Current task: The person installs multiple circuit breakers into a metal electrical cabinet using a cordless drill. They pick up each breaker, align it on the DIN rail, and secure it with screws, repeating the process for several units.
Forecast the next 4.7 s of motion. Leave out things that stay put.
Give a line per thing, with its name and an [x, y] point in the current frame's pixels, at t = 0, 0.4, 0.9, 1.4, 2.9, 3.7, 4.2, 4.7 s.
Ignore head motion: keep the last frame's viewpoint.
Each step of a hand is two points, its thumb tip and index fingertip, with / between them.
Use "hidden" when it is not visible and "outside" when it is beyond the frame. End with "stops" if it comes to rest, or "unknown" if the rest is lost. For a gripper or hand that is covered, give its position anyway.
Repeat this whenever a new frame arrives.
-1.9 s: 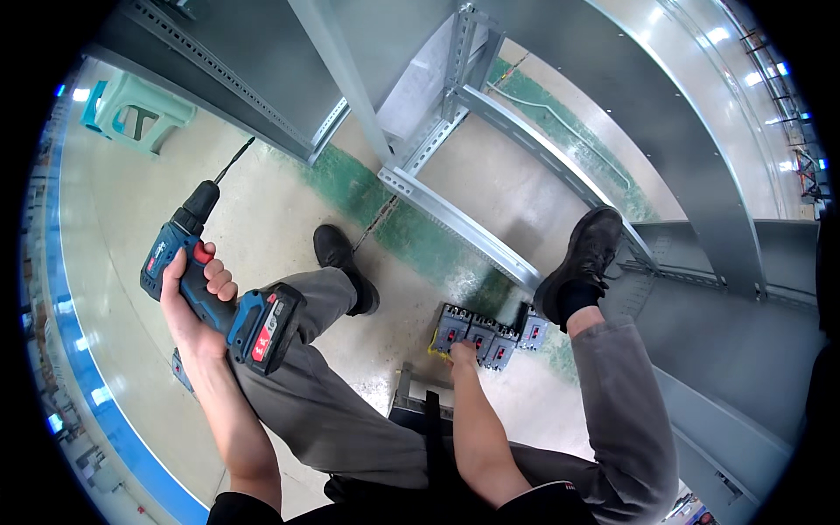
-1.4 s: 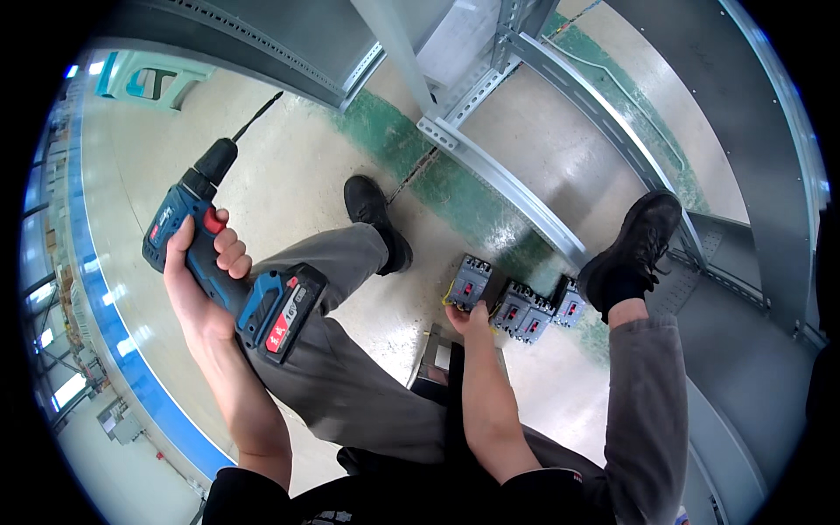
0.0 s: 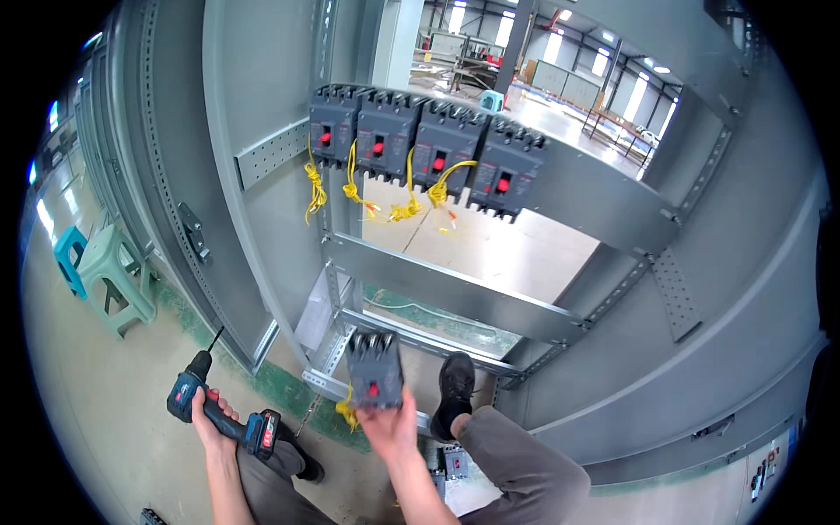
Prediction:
blue cordless drill: [210, 408] [218, 410] [439, 345] [511, 294] [506, 294] [515, 294] [541, 304] [549, 317]
gray circuit breaker with yellow wires: [375, 370] [609, 220] [564, 209] [558, 190] stops
left hand: [197, 387]/[212, 394] [211, 393]/[223, 394] [463, 368]/[465, 356] [522, 320]/[524, 304] [524, 320]/[525, 304] [528, 318]/[529, 301] [533, 322]/[537, 292] [530, 333]/[529, 290]
right hand: [405, 387]/[381, 379] [609, 247]/[565, 227] [564, 223]/[535, 211] [559, 214]/[530, 194] [558, 212]/[530, 194] [554, 216]/[528, 195] [553, 213]/[521, 201] [558, 212]/[521, 202]

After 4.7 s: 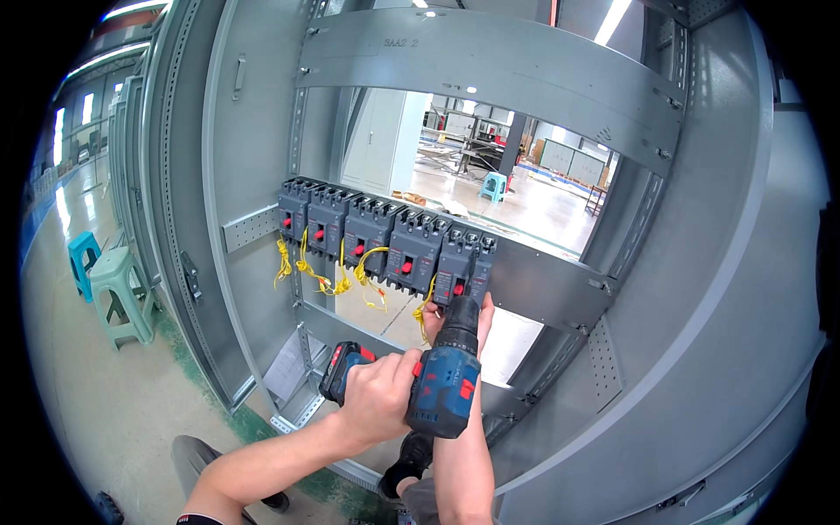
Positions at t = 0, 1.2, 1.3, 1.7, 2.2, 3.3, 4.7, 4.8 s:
blue cordless drill: [441, 381] [429, 375] [429, 377] [431, 376] [428, 376] [423, 381] [424, 356] [424, 356]

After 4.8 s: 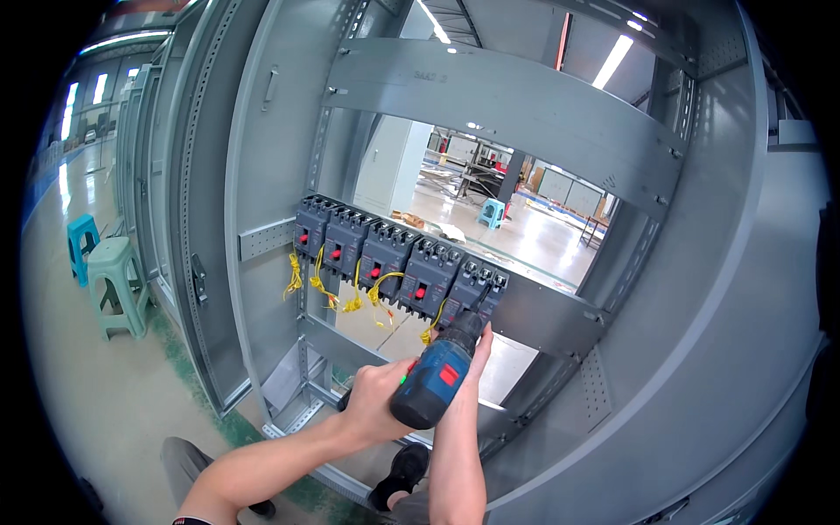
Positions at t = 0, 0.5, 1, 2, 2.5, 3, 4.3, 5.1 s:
blue cordless drill: [434, 375] [447, 377] [458, 366] [405, 423] [404, 419] [416, 420] [415, 429] [448, 378]
left hand: [430, 403]/[428, 366] [435, 399]/[435, 370] [446, 398]/[440, 368] [406, 439]/[402, 420] [407, 437]/[402, 404] [415, 441]/[405, 407] [424, 442]/[420, 440] [448, 396]/[445, 383]
right hand: [485, 321]/[458, 310] [494, 322]/[467, 310] [501, 318]/[468, 308] [493, 313]/[473, 299] [492, 313]/[473, 300] [496, 317]/[473, 300] [491, 324]/[457, 313] [498, 313]/[490, 294]

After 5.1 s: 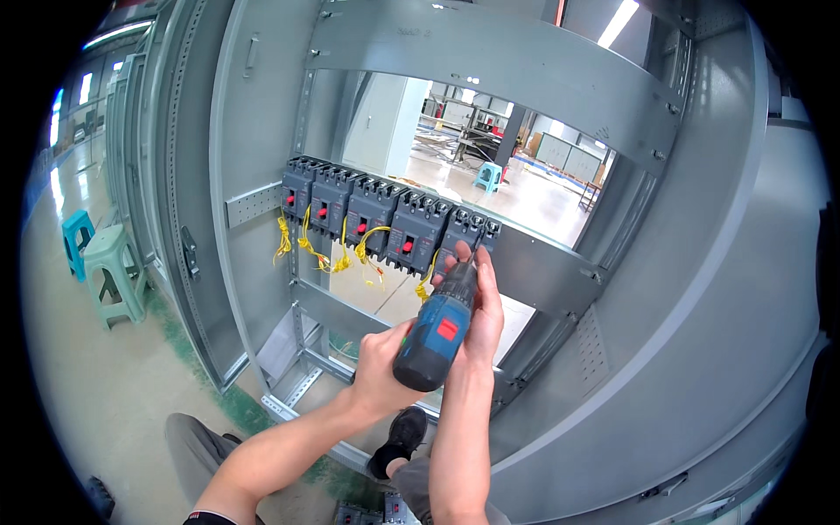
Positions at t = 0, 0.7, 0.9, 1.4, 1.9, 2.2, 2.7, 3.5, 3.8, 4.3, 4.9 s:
blue cordless drill: [436, 335] [430, 332] [433, 321] [391, 383] [245, 435] [253, 431] [255, 432] [254, 433] [257, 434] [264, 435] [316, 399]
gray circuit breaker with yellow wires: [349, 517] [349, 517] [349, 517] [349, 517] [349, 517] [349, 517] [353, 521] [354, 510] [353, 501] [348, 476] [523, 296]
left hand: [436, 354]/[432, 340] [450, 355]/[446, 341] [445, 346]/[443, 329] [414, 408]/[413, 389] [248, 423]/[260, 431] [247, 421]/[265, 431] [254, 428]/[265, 435] [259, 432]/[264, 438] [262, 434]/[266, 441] [268, 428]/[272, 435] [333, 424]/[336, 410]
right hand: [486, 266]/[478, 247] [474, 287]/[441, 271] [487, 276]/[423, 284] [471, 312]/[410, 305] [366, 475]/[359, 473] outside outside outside/[349, 521] [362, 517]/[347, 507] [364, 488]/[357, 489] [546, 316]/[519, 303]

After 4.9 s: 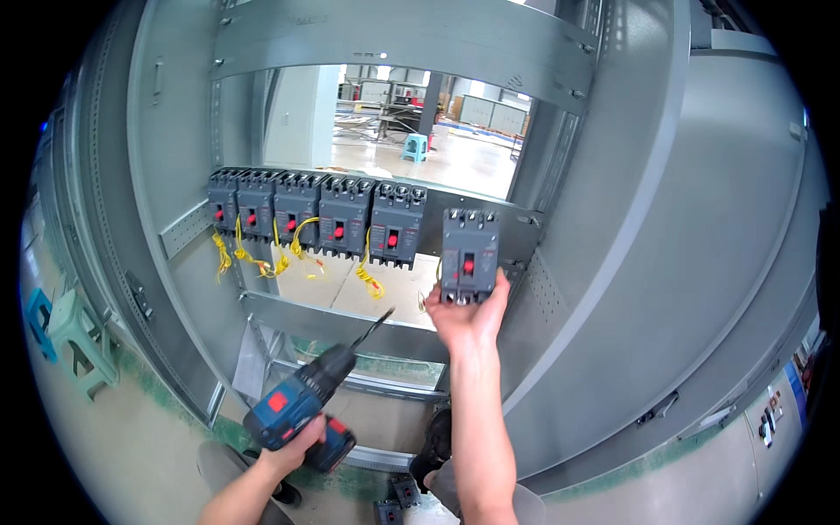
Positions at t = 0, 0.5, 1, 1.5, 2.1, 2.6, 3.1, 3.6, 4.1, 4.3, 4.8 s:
blue cordless drill: [297, 404] [402, 324] [414, 320] [418, 327] [420, 323] [442, 323] [449, 311] [455, 300] [414, 378] [415, 380] [426, 371]
gray circuit breaker with yellow wires: [469, 256] [449, 231] [448, 233] [447, 232] [445, 233] [450, 233] stops
left hand: [319, 424]/[318, 410] [414, 346]/[409, 332] [424, 338]/[418, 326] [424, 340]/[419, 328] [423, 340]/[419, 326] [433, 349]/[429, 321] [448, 344]/[430, 316] [452, 338]/[433, 308] [416, 394]/[408, 378] [415, 392]/[409, 374] [427, 393]/[412, 363]
right hand: [497, 272]/[468, 264] [473, 245]/[435, 241] [473, 247]/[440, 242] [468, 248]/[436, 241] [464, 249]/[436, 241] [470, 251]/[439, 255] [474, 248]/[445, 255] [472, 241]/[448, 246] stops

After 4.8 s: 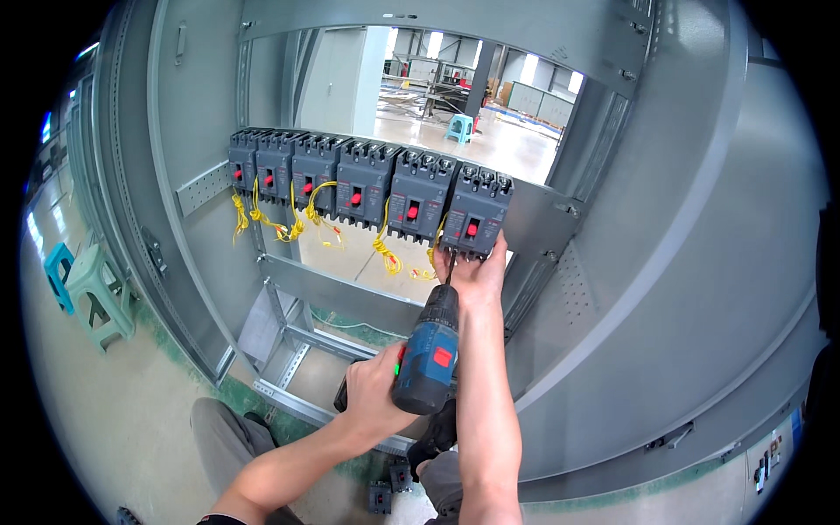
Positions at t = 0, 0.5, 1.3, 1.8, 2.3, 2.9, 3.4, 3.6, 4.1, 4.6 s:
blue cordless drill: [428, 358] [434, 356] [417, 337] [449, 339] [472, 289] [364, 425] [185, 429] [182, 432] [178, 443] [191, 431]
gray circuit breaker with yellow wires: [476, 213] [476, 210] [471, 212] [478, 212] [476, 204] [489, 227] stops
gray circuit breaker with red switch: [379, 497] [379, 497] [379, 497] [379, 497] [379, 497] [379, 497] [379, 497] [386, 500] [388, 507] [352, 483]
left hand: [425, 383]/[413, 349] [428, 376]/[417, 353] [438, 363]/[428, 363] [453, 350]/[453, 341] [467, 324]/[456, 305] [391, 446]/[391, 430] [177, 410]/[195, 418] [170, 415]/[190, 423] [164, 429]/[185, 435] [181, 423]/[201, 430]
right hand: [497, 225]/[466, 219] [497, 224]/[466, 222] [500, 232]/[464, 223] [504, 231]/[468, 229] [494, 233]/[468, 237] [464, 289]/[445, 290] [382, 482]/[379, 488] [397, 512]/[395, 515] [407, 517]/[388, 517] [371, 489]/[357, 487]

